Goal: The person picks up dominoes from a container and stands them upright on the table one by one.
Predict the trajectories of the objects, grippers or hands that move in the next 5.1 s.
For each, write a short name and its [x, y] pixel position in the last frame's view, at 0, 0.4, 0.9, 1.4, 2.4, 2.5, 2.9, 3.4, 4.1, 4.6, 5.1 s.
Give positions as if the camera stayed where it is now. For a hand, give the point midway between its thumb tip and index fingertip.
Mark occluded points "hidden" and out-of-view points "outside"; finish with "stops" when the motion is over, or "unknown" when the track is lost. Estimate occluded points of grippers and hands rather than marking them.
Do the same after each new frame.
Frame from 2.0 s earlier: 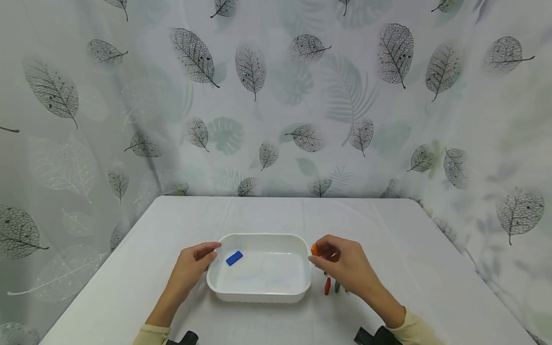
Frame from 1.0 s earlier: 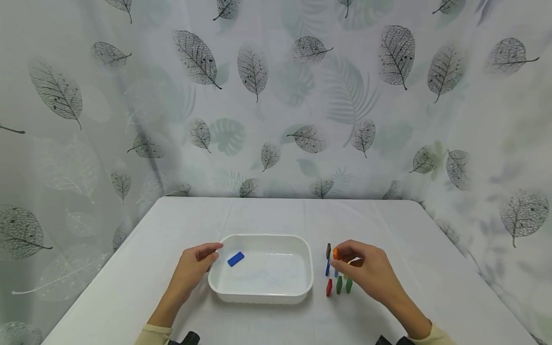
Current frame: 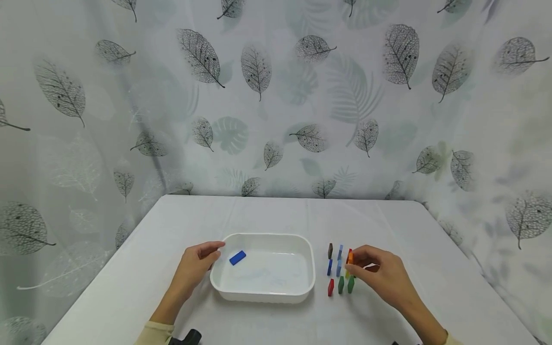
orange domino: [350, 257] [355, 261] [362, 266] [361, 272] [360, 278] stops
right hand: [349, 262] [354, 265] [359, 272] [360, 277] [360, 284] [360, 283] [360, 283] [360, 270] [322, 255] [292, 252] [273, 252]

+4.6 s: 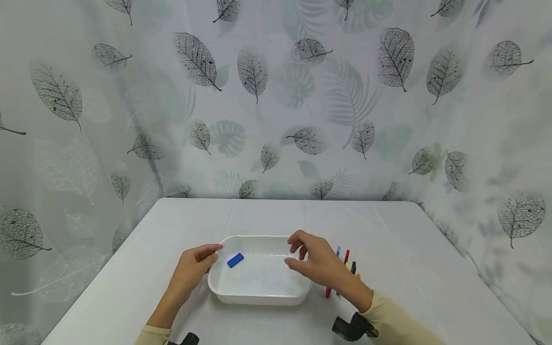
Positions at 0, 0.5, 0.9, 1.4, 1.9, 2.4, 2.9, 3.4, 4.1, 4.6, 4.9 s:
right hand: [290, 254] [270, 254] [259, 255] [245, 259] [237, 262] [236, 260] [242, 266] stops

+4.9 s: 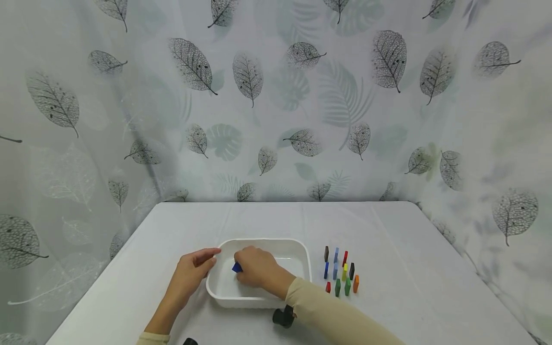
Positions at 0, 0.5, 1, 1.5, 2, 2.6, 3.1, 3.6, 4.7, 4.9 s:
blue domino: [237, 267] [241, 263] [244, 263] [251, 259] [258, 255] [273, 248] [284, 241] [294, 238] [324, 233] [329, 233]
right hand: [242, 272] [244, 269] [245, 269] [250, 264] [258, 262] [273, 253] [284, 247] [294, 245] [325, 238] [330, 239]

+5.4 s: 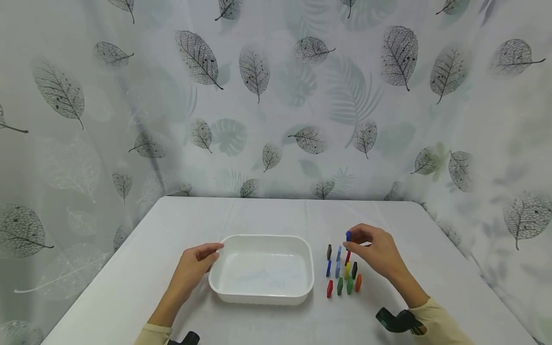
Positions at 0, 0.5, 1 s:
blue domino: [348, 236] [355, 240] [357, 243]

